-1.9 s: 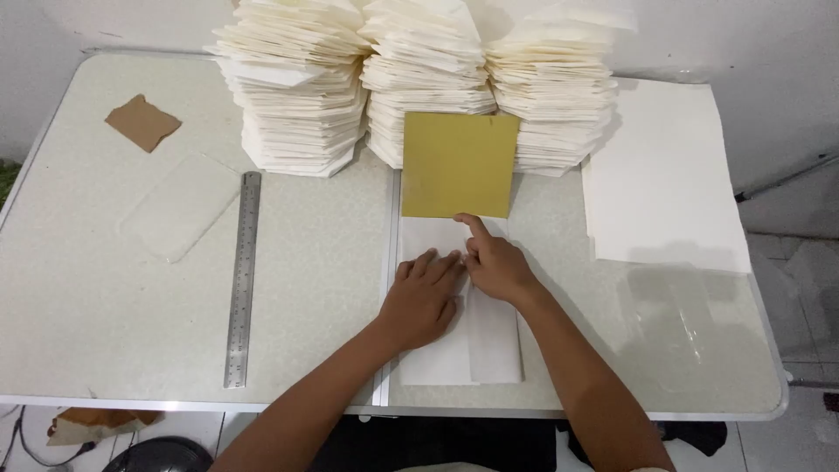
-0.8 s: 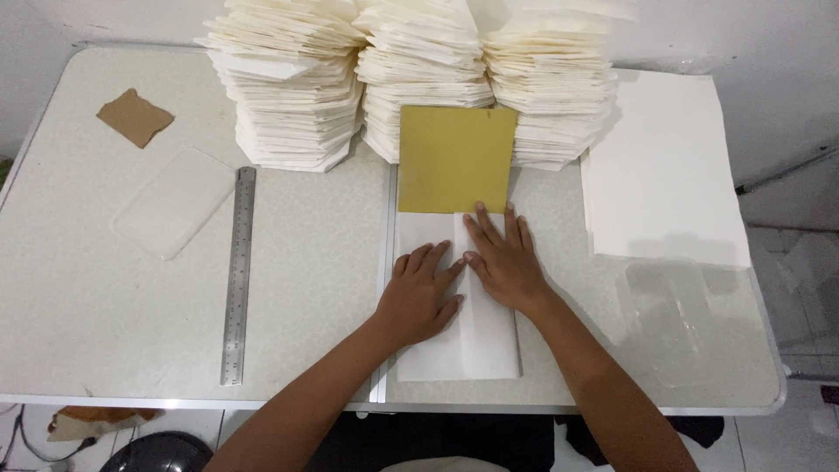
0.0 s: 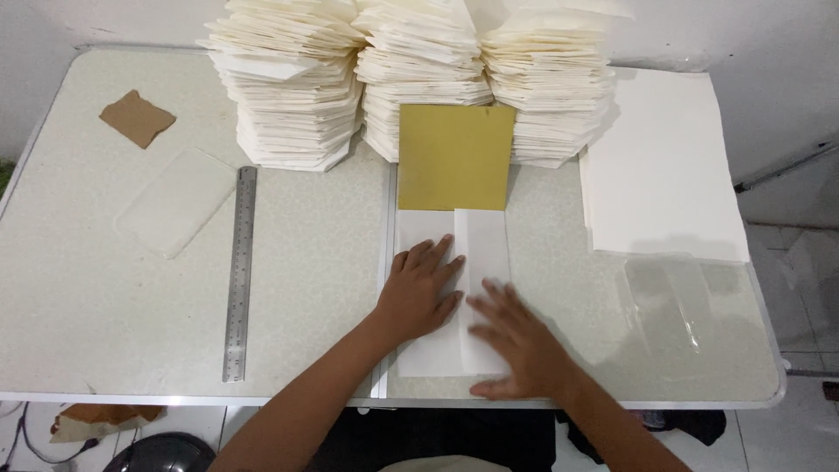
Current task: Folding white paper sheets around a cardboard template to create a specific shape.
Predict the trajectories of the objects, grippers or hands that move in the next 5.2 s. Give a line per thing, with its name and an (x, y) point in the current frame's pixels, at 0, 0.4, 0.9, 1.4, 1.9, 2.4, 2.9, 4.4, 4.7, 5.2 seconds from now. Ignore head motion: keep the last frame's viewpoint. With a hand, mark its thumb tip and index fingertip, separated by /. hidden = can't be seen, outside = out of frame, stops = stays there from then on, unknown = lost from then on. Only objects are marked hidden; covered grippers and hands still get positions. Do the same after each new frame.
left hand: (458, 296)/(461, 260) (459, 291)/(463, 256) (469, 299)/(468, 257) (468, 298)/(469, 259) (478, 335)/(470, 260) (477, 357)/(469, 261) (477, 358)/(461, 255) (477, 302)/(465, 253) (484, 353)/(486, 299) (474, 296)/(480, 265)
right hand: (465, 392)/(470, 334) (469, 362)/(465, 350) (467, 366)/(470, 366) (487, 248)/(476, 225) (485, 311)/(479, 249) (504, 383)/(492, 273) (460, 264)/(461, 227) (470, 251)/(453, 225) stops

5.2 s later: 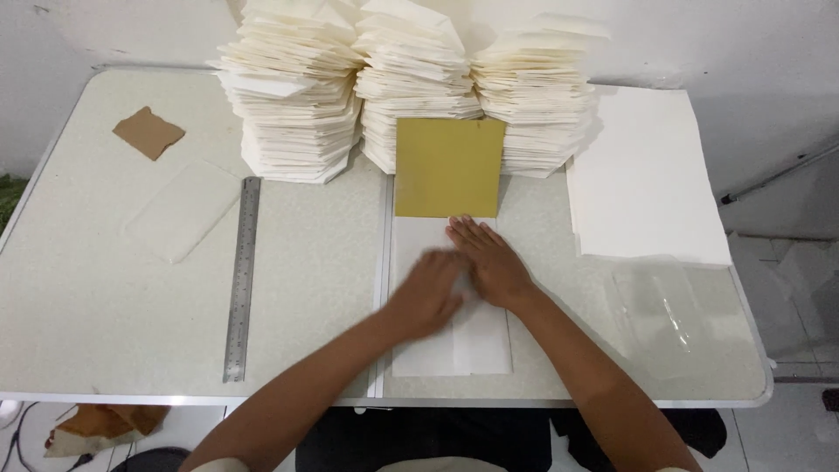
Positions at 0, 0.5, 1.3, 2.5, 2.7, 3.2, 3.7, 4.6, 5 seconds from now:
olive-yellow cardboard template: (448, 168) (448, 170) (448, 205) (449, 174) (449, 181) (446, 201) (448, 225) (452, 234) (451, 235)
left hand: (467, 295)/(472, 266) (466, 270)/(460, 230) (467, 272)/(460, 238) (467, 279)/(462, 240) (465, 280)/(461, 240) (465, 279)/(461, 238) (454, 285)/(445, 252) (399, 227)/(405, 217) (399, 222)/(410, 216)
right hand: (467, 259)/(449, 234) (478, 238)/(471, 214) (492, 220)/(483, 216) (490, 212)/(494, 202) (490, 213)/(493, 209) (492, 218)/(489, 215) (482, 224)/(491, 221) (489, 229)/(492, 227) (493, 224)/(493, 224)

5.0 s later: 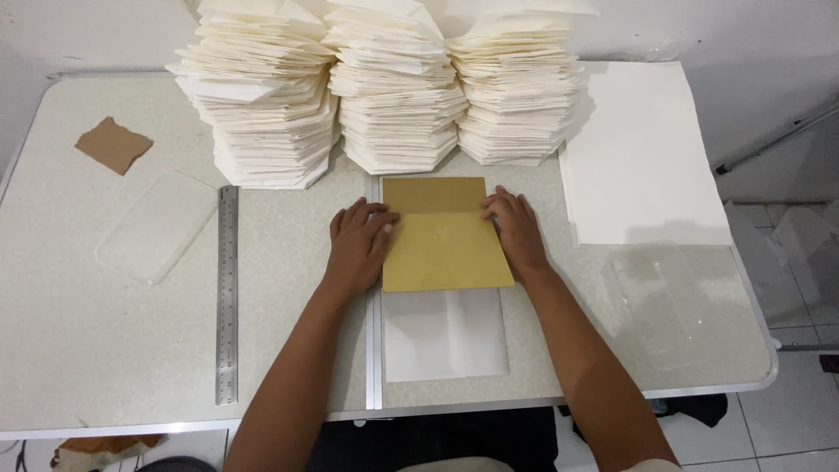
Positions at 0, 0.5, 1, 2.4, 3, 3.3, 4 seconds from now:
olive-yellow cardboard template: (442, 236) (441, 231) (440, 204) (434, 224) (434, 224) (433, 228) (426, 231)
folded white paper sheet: (444, 311) (444, 311) (446, 294) (432, 298) (435, 302) (433, 309) (430, 308)
left hand: (386, 226)/(398, 218) (368, 254)/(386, 214) (421, 252)/(419, 225) (450, 284)/(438, 234) (462, 304)/(438, 227) (463, 307)/(439, 234) (382, 280)/(397, 237)
right hand: (486, 220)/(485, 220) (489, 213)/(487, 213) (484, 220)/(494, 211) (413, 388)/(432, 319) (458, 293)/(451, 274) (447, 291)/(439, 268) (454, 295)/(444, 276)

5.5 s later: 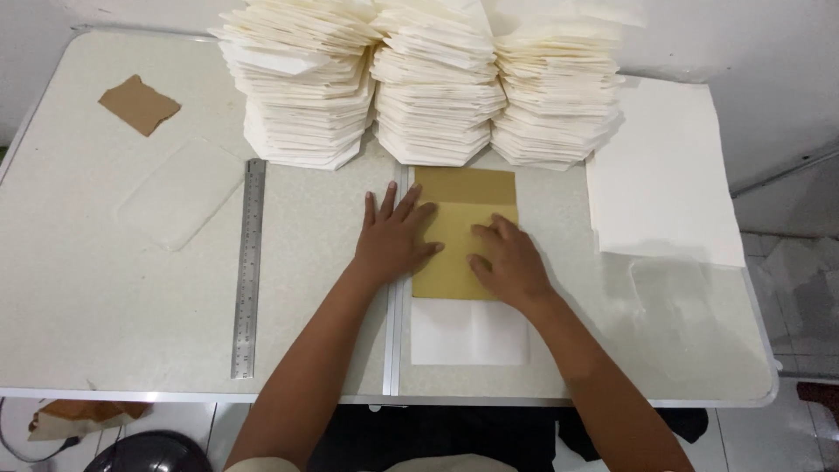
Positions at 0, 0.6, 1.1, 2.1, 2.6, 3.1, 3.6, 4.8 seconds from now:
folded white paper sheet: (468, 321) (468, 321) (478, 326) (477, 326) (480, 322) (482, 301) (477, 298) (484, 295)
left hand: (440, 246)/(432, 210) (438, 247)/(465, 224) (442, 247)/(465, 225) (443, 247)/(465, 224) (442, 247)/(464, 223) (469, 257)/(472, 236) (488, 254)/(482, 266) (479, 234)/(473, 248)
right hand: (474, 257)/(477, 233) (463, 384)/(464, 377) (442, 409)/(471, 360) (445, 401)/(472, 360) (419, 402)/(464, 345) (424, 377)/(480, 294) (425, 365)/(485, 290) (443, 392)/(483, 341)

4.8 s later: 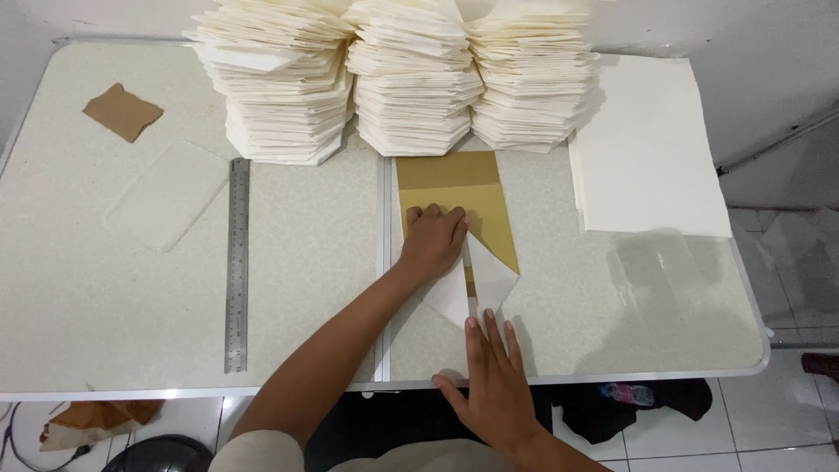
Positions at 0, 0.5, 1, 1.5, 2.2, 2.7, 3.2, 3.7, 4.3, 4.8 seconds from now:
left hand: (463, 219)/(459, 234) (468, 218)/(462, 236) (463, 213)/(454, 236) (457, 217)/(453, 239) (455, 221)/(450, 230) (453, 220)/(436, 209) (460, 208)/(435, 192) (459, 208)/(436, 194) (451, 207)/(436, 199) (459, 214)/(439, 202)
right hand: (434, 375)/(468, 322) (438, 332)/(471, 274) (442, 309)/(463, 242) (441, 296)/(462, 230) (454, 294)/(469, 238) (455, 295)/(477, 239) (470, 318)/(492, 254) (464, 254)/(488, 216) (461, 223)/(482, 192) (471, 220)/(482, 194)

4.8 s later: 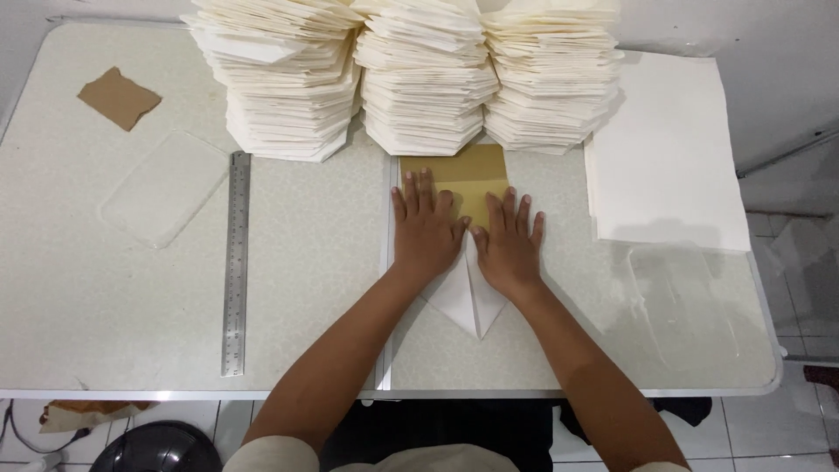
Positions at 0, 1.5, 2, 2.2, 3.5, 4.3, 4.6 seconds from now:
left hand: (467, 218)/(446, 204) (466, 217)/(443, 196) (459, 212)/(443, 200) (446, 209)/(440, 204) (454, 288)/(448, 263) (442, 263)/(441, 255) (440, 269)/(444, 262)
right hand: (479, 224)/(491, 197) (445, 333)/(484, 227) (444, 328)/(452, 250) (444, 321)/(444, 255) (483, 272)/(490, 270) (482, 265)/(483, 265) (483, 269)/(483, 267)

